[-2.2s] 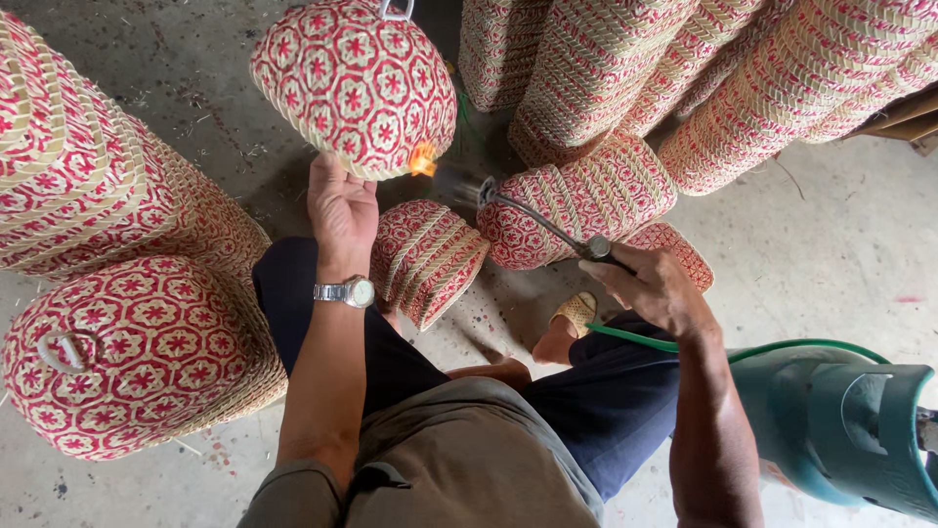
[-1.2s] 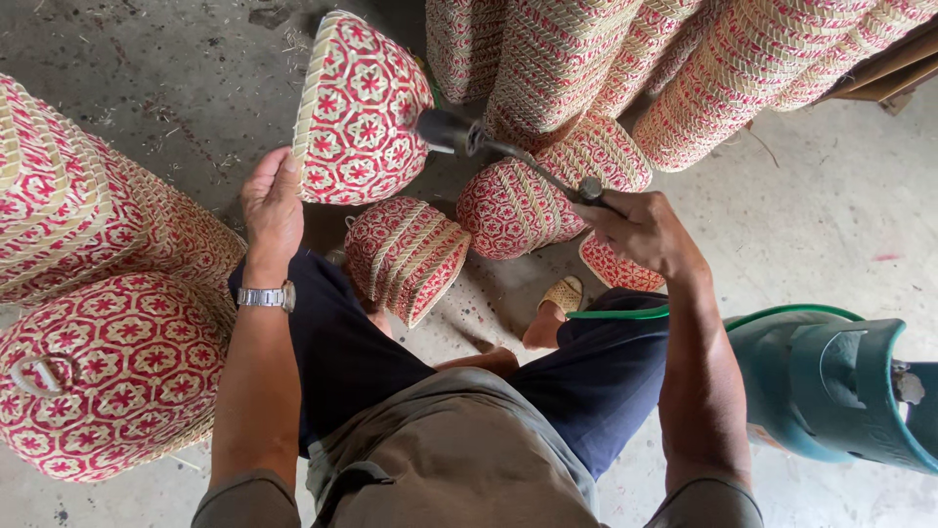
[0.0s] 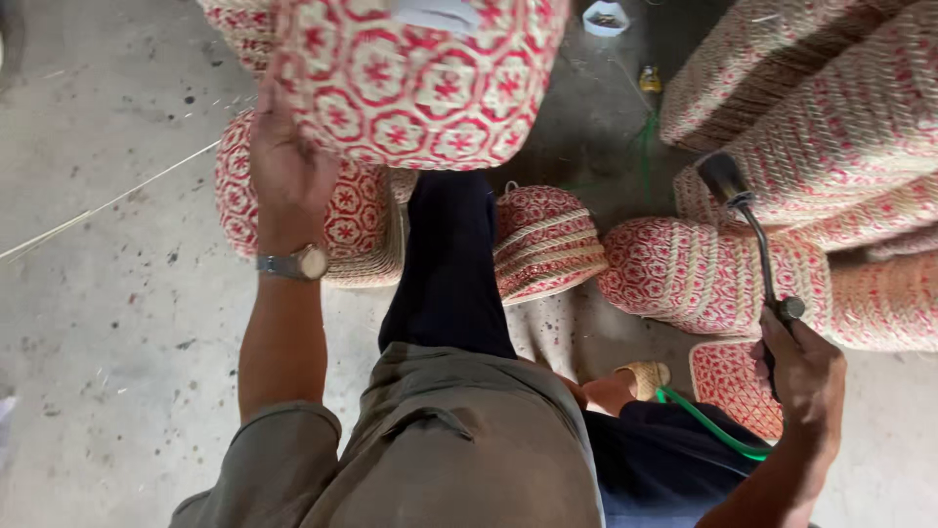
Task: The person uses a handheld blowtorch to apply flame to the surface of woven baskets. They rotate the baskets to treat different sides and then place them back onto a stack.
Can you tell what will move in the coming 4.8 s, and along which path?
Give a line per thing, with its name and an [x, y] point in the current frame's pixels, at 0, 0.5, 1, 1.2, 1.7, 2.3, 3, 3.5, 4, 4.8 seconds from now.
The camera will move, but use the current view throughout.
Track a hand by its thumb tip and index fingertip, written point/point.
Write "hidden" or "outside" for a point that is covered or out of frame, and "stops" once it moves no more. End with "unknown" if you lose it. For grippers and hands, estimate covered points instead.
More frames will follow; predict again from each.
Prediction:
handheld gas blowtorch: [761, 246] [722, 229] [720, 232] [711, 227] [698, 227] [691, 226] [685, 225] [715, 238] [651, 208] [595, 194]
red patterned woven basket with white loop: [418, 73] [277, 153] [288, 170] [292, 168] [288, 161] [290, 168] [281, 183] stops
left hand: [277, 93]/[283, 48] [172, 194]/[182, 168] [179, 190]/[152, 170] [268, 188]/[182, 116] [248, 114]/[235, 117] [280, 167]/[230, 107] [280, 162]/[208, 83] [537, 253]/[536, 231] [548, 233]/[545, 201] [539, 226]/[528, 194]
right hand: [765, 316]/[752, 330] [732, 295]/[726, 320] [730, 300]/[723, 323] [720, 295]/[714, 319] [709, 291]/[704, 320] [701, 292]/[696, 319] [695, 292]/[693, 316] [679, 304]/[685, 320] [605, 253]/[605, 258] [554, 230]/[561, 234]

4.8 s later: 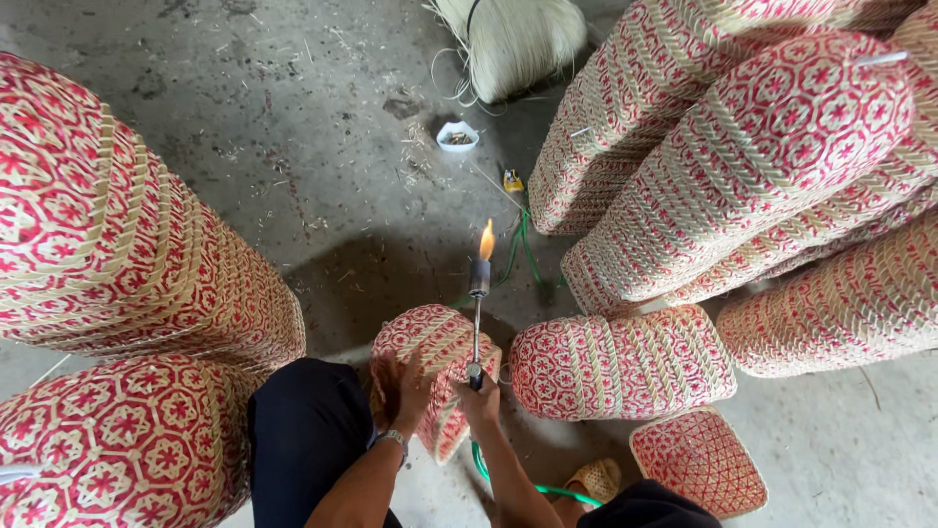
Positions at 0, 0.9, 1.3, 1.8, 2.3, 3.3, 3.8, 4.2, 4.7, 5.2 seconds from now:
handheld gas blowtorch: [478, 323] [504, 377] [576, 387] [503, 381] [554, 366] [602, 391] [595, 381] [609, 393] [574, 407] [535, 369]
red patterned square woven basket: [466, 396] [511, 467] [469, 399] [475, 339] [464, 334] [453, 321] [473, 330] [458, 302] [441, 280] [477, 332]
left hand: [436, 364]/[416, 335] [471, 493]/[441, 424] [420, 422]/[418, 384] [413, 386]/[421, 345] [404, 377]/[401, 329] [370, 336]/[365, 282] [392, 340]/[387, 288] [385, 341]/[377, 288] [389, 339]/[367, 284] [433, 392]/[438, 355]
right hand: [447, 373]/[457, 371] [477, 456]/[488, 430] [551, 470]/[568, 465] [519, 471]/[529, 451] [556, 466]/[555, 457] [627, 480]/[623, 508] [619, 481]/[615, 495] [627, 485]/[620, 488] [594, 499]/[590, 503] [563, 465]/[569, 446]

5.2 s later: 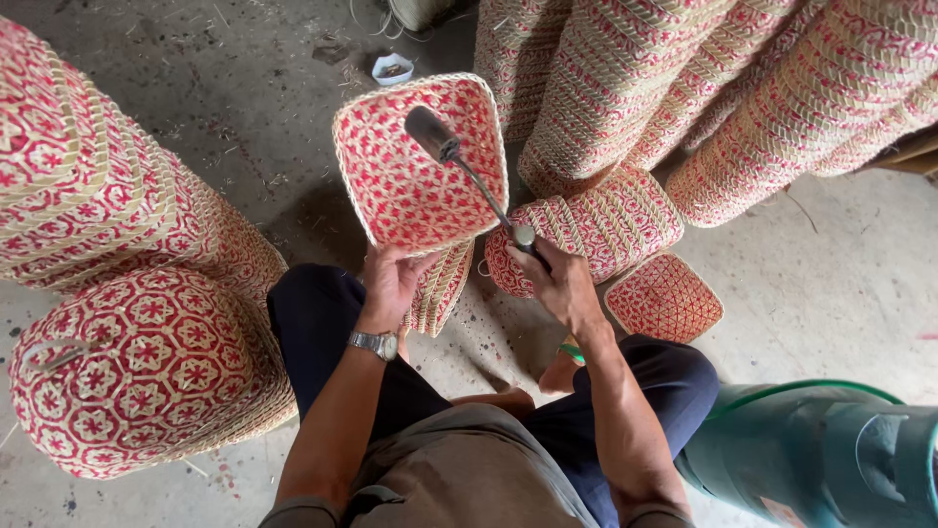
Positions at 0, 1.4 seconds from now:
handheld gas blowtorch: [481, 188] [470, 219]
red patterned square woven basket: [422, 163] [436, 201]
left hand: [408, 245]/[405, 219] [413, 267]/[400, 243]
right hand: [521, 254]/[525, 245] [501, 278]/[498, 267]

